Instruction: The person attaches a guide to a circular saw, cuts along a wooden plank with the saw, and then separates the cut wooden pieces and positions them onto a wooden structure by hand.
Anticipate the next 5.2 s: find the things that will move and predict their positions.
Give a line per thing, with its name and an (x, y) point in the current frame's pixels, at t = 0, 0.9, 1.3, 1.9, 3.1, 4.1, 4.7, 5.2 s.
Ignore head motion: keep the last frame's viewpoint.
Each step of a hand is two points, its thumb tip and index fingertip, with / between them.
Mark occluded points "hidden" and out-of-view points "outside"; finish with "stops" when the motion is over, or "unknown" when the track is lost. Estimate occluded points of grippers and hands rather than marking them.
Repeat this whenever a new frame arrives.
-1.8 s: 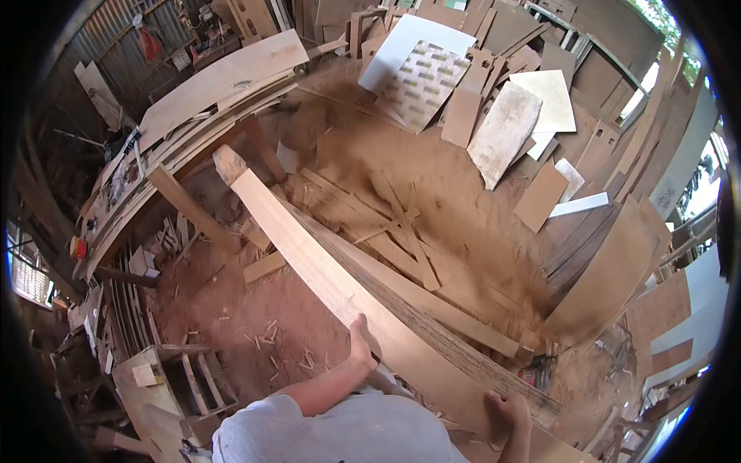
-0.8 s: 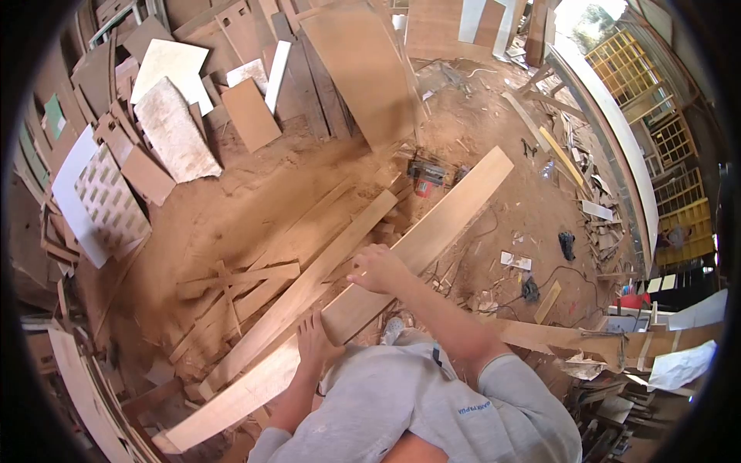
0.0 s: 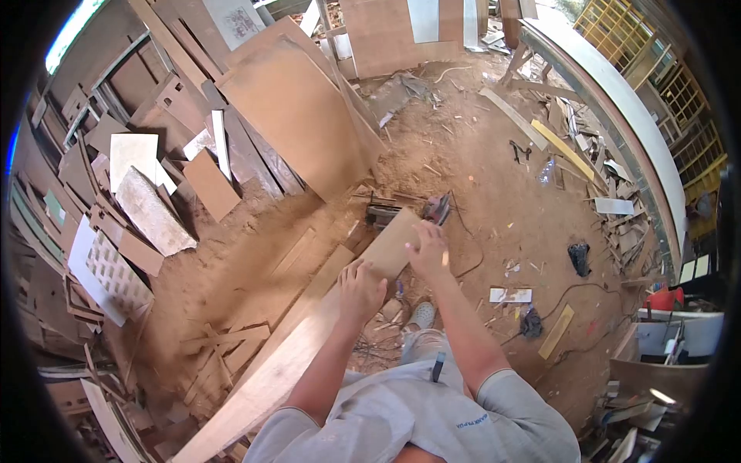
long pale wooden plank: (303, 344) (294, 370) (292, 373) (295, 370) (280, 379) (266, 388) stops
red and grey circular saw with guide: (382, 215) (382, 215) (385, 218) (419, 188) (442, 201) (431, 217) (413, 236) (399, 252)
left hand: (383, 282)/(370, 263) (408, 203)/(401, 204) (406, 212)/(400, 212) (393, 207)/(390, 202) (422, 243)/(426, 238) (412, 257)/(418, 248) (398, 277)/(402, 268) (383, 293)/(391, 287)
right hand: (411, 244)/(417, 227) (399, 221)/(397, 221) (388, 234)/(382, 227) (416, 176)/(416, 179) (468, 189)/(465, 197) (459, 217)/(453, 215) (448, 247)/(431, 239) (434, 272)/(415, 259)

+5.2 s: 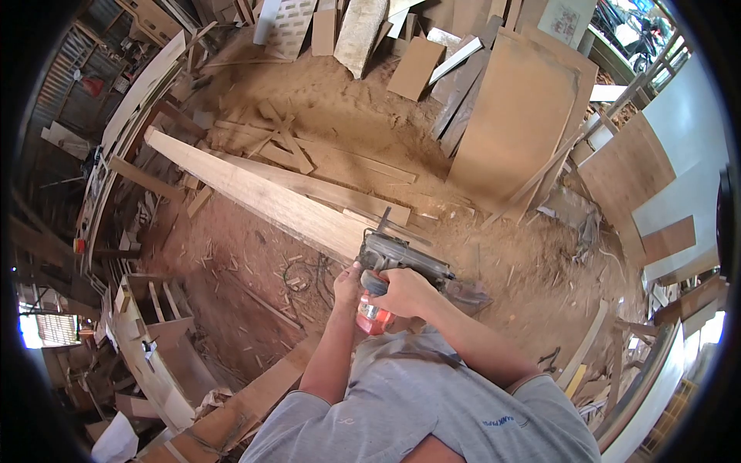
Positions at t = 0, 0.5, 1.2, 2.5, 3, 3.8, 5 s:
red and grey circular saw with guide: (394, 266) (370, 255) (338, 240) (284, 209) (262, 199) (242, 186) (210, 171)
left hand: (355, 263)/(363, 268) (335, 251)/(343, 258) (311, 240)/(319, 244) (265, 214)/(270, 220) (248, 205)/(254, 211) (233, 194)/(236, 200) (205, 180)/(209, 184)
right hand: (366, 302)/(381, 283) (338, 287)/(348, 268) (300, 266)/(316, 254) (240, 226)/(260, 220) (222, 216)/(242, 212) (203, 199)/(221, 195) (172, 177)/(187, 174)

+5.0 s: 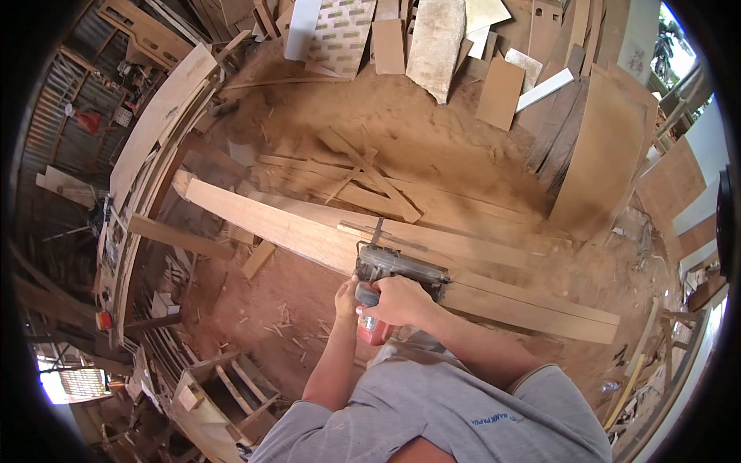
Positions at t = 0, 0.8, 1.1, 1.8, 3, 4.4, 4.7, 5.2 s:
red and grey circular saw with guide: (391, 275) (338, 254) (316, 247) (279, 231) (238, 215) (204, 203) (198, 199) (189, 195)
left hand: (352, 276)/(360, 280) (306, 259)/(313, 263) (292, 252)/(300, 256) (265, 239)/(270, 241) (228, 222)/(235, 227) (198, 209)/(203, 212) (194, 206)/(199, 209) (186, 202)/(189, 204)
right hand: (360, 314)/(374, 296) (294, 282)/(316, 274) (273, 273)/(293, 262) (236, 252)/(255, 246) (201, 230)/(218, 225) (169, 207)/(183, 208) (164, 205)/(178, 205) (158, 201)/(171, 200)

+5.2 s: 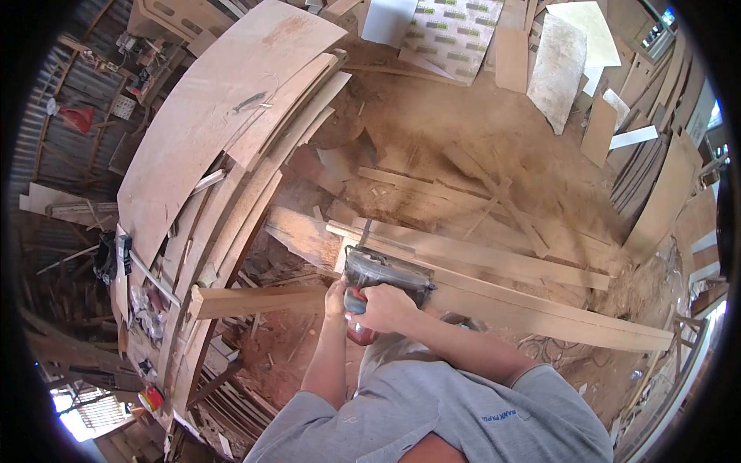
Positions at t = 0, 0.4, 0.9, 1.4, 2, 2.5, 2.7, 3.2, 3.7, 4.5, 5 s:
red and grey circular saw with guide: (380, 281) (362, 275) (347, 269) (334, 264) (339, 274) (530, 348) (576, 398) (591, 437) (634, 412) (650, 413) (669, 393)
left hand: (340, 277)/(347, 280) (329, 273)/(336, 275) (314, 268)/(323, 269) (304, 262)/(312, 264) (283, 265)/(288, 264) (435, 302)/(432, 291) (509, 332)/(508, 321) (569, 375)/(569, 367) (634, 357)/(633, 352) (656, 373)/(655, 369) (674, 356)/(674, 354)
right hand: (350, 317)/(369, 307) (329, 310)/(349, 300) (311, 302)/(331, 292) (294, 298)/(311, 286) (335, 317)/(346, 293) (507, 388)/(517, 368) (558, 427)/(560, 413) (585, 447)/(583, 442) (628, 418)/(623, 418) (648, 417)/(644, 418) (667, 395)/(664, 397)

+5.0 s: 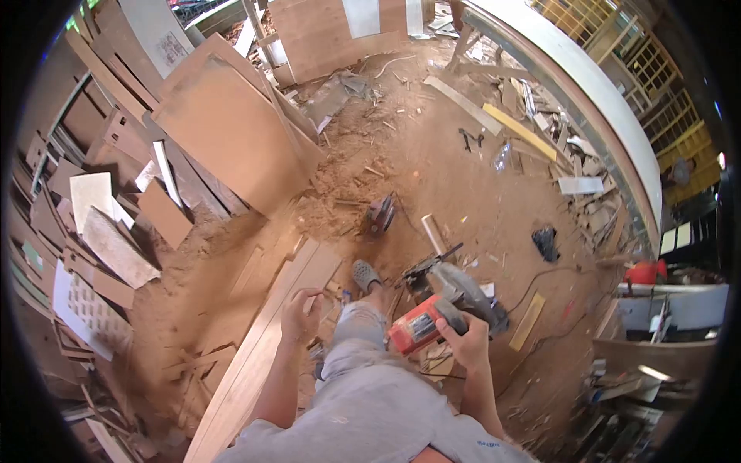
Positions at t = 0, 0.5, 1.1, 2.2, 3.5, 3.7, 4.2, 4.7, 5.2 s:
long pale wooden plank: (252, 353) (260, 385) (253, 399) (248, 393) (260, 398) (253, 393) (243, 397) (246, 391) (252, 389)
red and grey circular saw with guide: (446, 301) (391, 198) (355, 196) (323, 223) stops
left hand: (321, 298)/(318, 293) (323, 220)/(320, 216) (292, 238)/(285, 236) (292, 236)/(294, 237) (284, 235)/(285, 238) (281, 234)/(281, 235) (272, 344)/(268, 345) (267, 382)/(266, 386) (259, 382)/(224, 363)
right hand: (439, 321)/(445, 318) (377, 193)/(387, 190) (349, 193)/(350, 189) (317, 227)/(316, 222) (299, 237)/(303, 257) (289, 231)/(288, 249) (299, 236)/(312, 245) (297, 236)/(312, 243) (290, 232)/(307, 237)

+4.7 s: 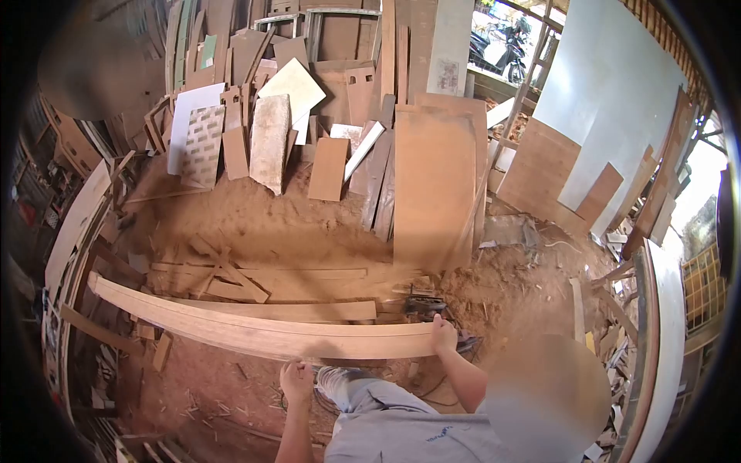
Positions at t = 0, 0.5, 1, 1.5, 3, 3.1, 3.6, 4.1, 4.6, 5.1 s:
long pale wooden plank: (249, 333) (242, 327) (247, 332) (224, 324) (215, 337) (215, 338) (210, 341) (215, 336) (179, 334) (161, 328)
left hand: (309, 366)/(303, 367) (297, 357)/(294, 322) (291, 358)/(294, 330) (217, 334)/(225, 310) (182, 338)/(185, 324) (181, 340)/(181, 330) (179, 342)/(181, 327) (185, 339)/(183, 324) (178, 346)/(178, 327) (163, 338)/(158, 324)
right hand: (438, 316)/(436, 327) (439, 310)/(441, 322) (433, 316)/(444, 324) (354, 341)/(383, 347) (279, 342)/(318, 364) (279, 344)/(316, 368) (274, 345)/(314, 370) (289, 351)/(319, 363) (289, 302)/(320, 307) (232, 252)/(265, 243)

